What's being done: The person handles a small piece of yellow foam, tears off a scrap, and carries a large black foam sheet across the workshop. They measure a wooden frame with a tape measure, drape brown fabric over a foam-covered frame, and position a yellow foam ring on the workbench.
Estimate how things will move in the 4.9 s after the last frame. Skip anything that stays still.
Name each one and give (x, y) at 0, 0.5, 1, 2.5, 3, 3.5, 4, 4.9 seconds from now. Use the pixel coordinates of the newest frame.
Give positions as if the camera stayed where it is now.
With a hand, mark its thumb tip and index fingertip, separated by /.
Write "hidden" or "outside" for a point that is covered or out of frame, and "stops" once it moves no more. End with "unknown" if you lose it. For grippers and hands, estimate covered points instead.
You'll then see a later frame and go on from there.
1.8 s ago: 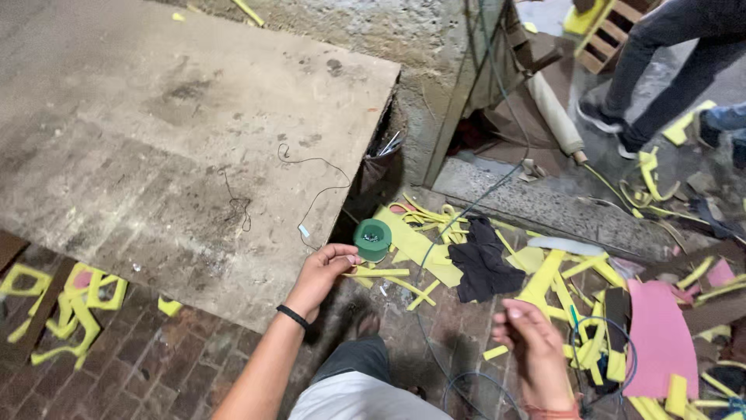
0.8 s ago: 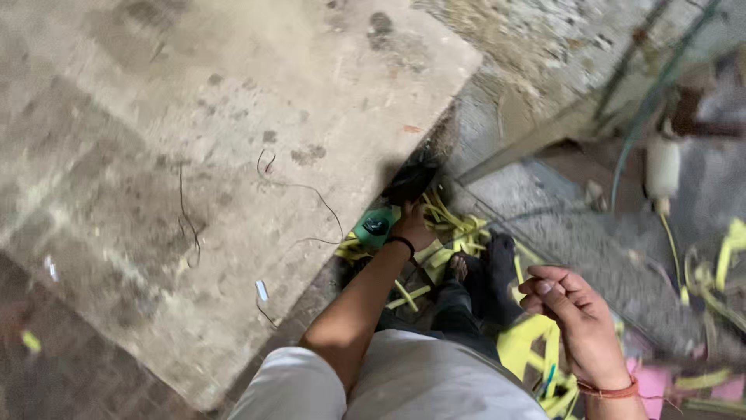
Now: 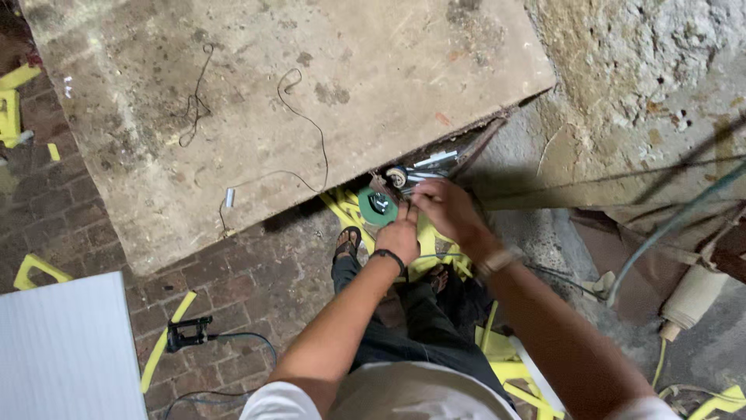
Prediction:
small blue and cream tape measure: (396, 176) (390, 180) (490, 236) (8, 347) outside outside outside outside
left hand: (410, 239)/(412, 210) (403, 252)/(412, 210) (400, 241)/(401, 201) outside outside outside outside outside
right hand: (409, 193)/(409, 185) (382, 184)/(383, 184) (500, 249)/(497, 238) (28, 324)/(44, 321) outside (17, 54)/(21, 51) (6, 16)/(15, 4) outside

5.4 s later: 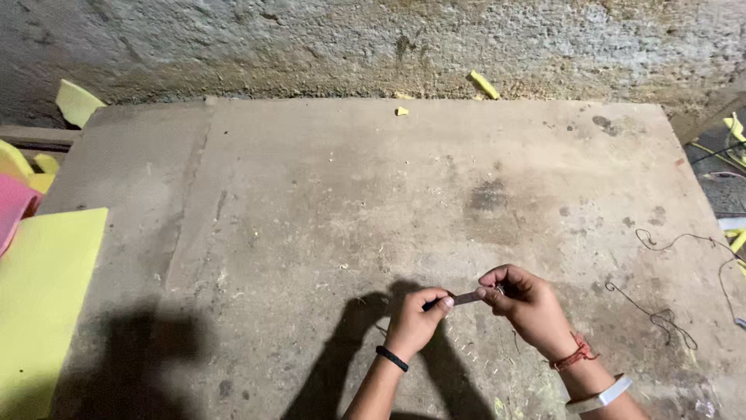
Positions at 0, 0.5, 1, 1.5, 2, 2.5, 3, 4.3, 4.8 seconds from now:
small blue and cream tape measure: (430, 306) (452, 324) (463, 341) (460, 376) (526, 411) outside outside outside outside
left hand: (452, 300)/(450, 301) (473, 322)/(472, 319) (485, 341)/(481, 336) (476, 377)/(474, 374) (543, 410)/(537, 401) outside outside outside outside
right hand: (484, 292)/(483, 285) (484, 323)/(485, 315) (505, 342)/(502, 338) (631, 399)/(631, 396) outside outside outside outside outside

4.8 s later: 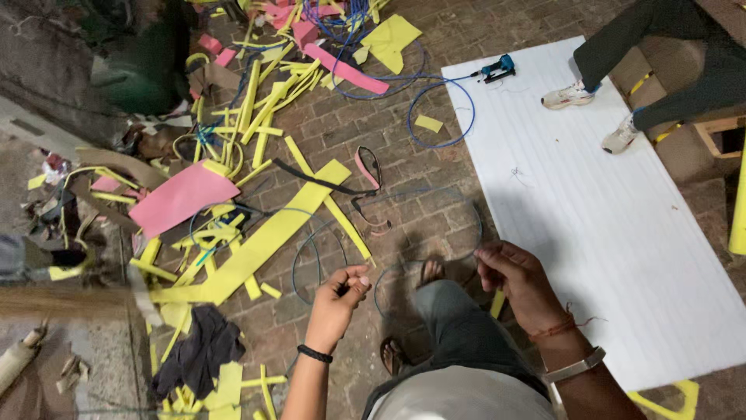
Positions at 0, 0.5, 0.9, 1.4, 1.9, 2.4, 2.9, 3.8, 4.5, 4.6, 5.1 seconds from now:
small blue and cream tape measure: (344, 288) (329, 128) (314, 69) outside outside outside outside outside outside outside outside
left hand: (365, 281)/(366, 272) (347, 121)/(344, 118) (329, 63)/(328, 61) outside outside outside outside outside outside outside outside
right hand: (487, 253)/(480, 261) (441, 38)/(440, 40) outside outside outside outside outside outside outside outside outside

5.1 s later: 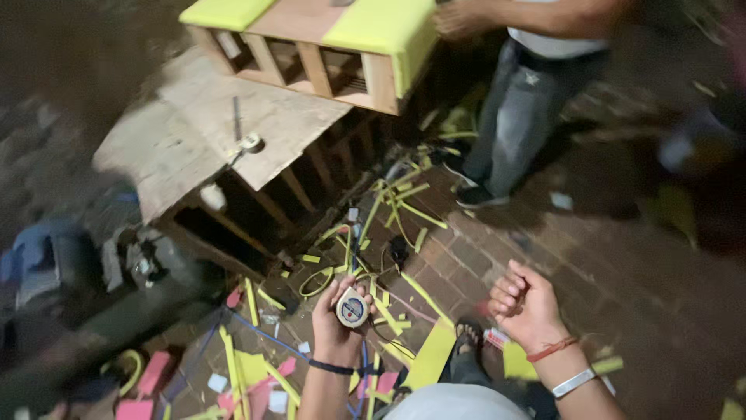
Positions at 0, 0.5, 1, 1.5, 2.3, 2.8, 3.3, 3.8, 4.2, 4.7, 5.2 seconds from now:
small blue and cream tape measure: (352, 308) (368, 260) (358, 228) (347, 171) (342, 88) (365, 87) (317, 126) (364, 81) (383, 63) (391, 61) (431, 35)
brown fabric sheet: hidden outside outside outside outside (377, 41) (369, 56) (353, 64) stops
left hand: (335, 282)/(352, 279) (354, 226)/(367, 221) (345, 190)/(355, 186) (333, 132)/(345, 130) (345, 25)/(346, 28) (382, 23)/(367, 29) (338, 60)/(322, 65) (383, 14)/(374, 23) (404, 0)/(393, 4) outside/(396, 5) outside
right hand: (514, 262)/(525, 285) (513, 169)/(518, 173) (475, 109)/(472, 111) (466, 30)/(443, 45) outside outside (418, 1)/(431, 1) outside outside outside outside

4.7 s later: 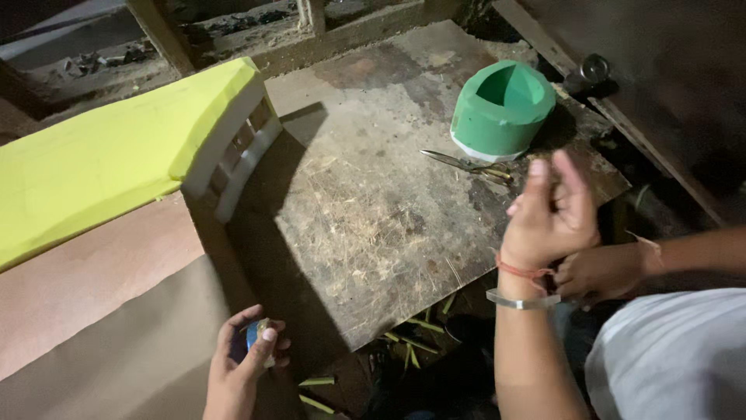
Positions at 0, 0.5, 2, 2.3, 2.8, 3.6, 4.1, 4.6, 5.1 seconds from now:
small blue and cream tape measure: (259, 338) (367, 267) (476, 202) stops
brown fabric sheet: (128, 362) (128, 362) (128, 362) (128, 362) (128, 362) (128, 362) (163, 417) outside outside
left hand: (267, 334)/(257, 311) (336, 311)/(314, 275) outside outside outside outside outside outside outside
right hand: (536, 166)/(553, 154) (356, 279)/(355, 254) (477, 284)/(496, 282) (541, 369)/(546, 370) (543, 385)/(549, 396) (302, 364)/(321, 342) (305, 369)/(309, 331) (378, 391)/(390, 355) outside

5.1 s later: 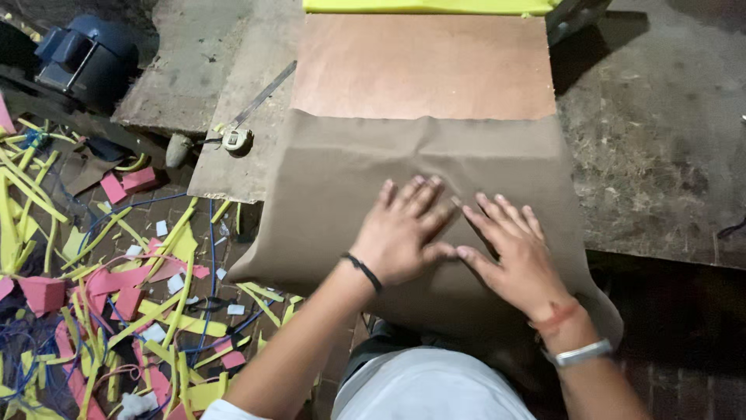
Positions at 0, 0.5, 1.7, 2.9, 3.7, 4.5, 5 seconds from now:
brown fabric sheet: (425, 222) (423, 213) (434, 206) (404, 204) (456, 212) (455, 213) (467, 215)
left hand: (459, 250)/(455, 196) (248, 224)/(266, 238) (383, 259)/(357, 270) (333, 245)/(318, 249) (341, 198)/(324, 202) (330, 201)/(313, 207) (327, 200)/(308, 201)
right hand: (464, 251)/(466, 209) (455, 232)/(466, 181) (403, 182)/(380, 157) (342, 155)/(337, 155) (509, 136)/(521, 125) (567, 225)/(544, 223) (616, 224)/(613, 229)

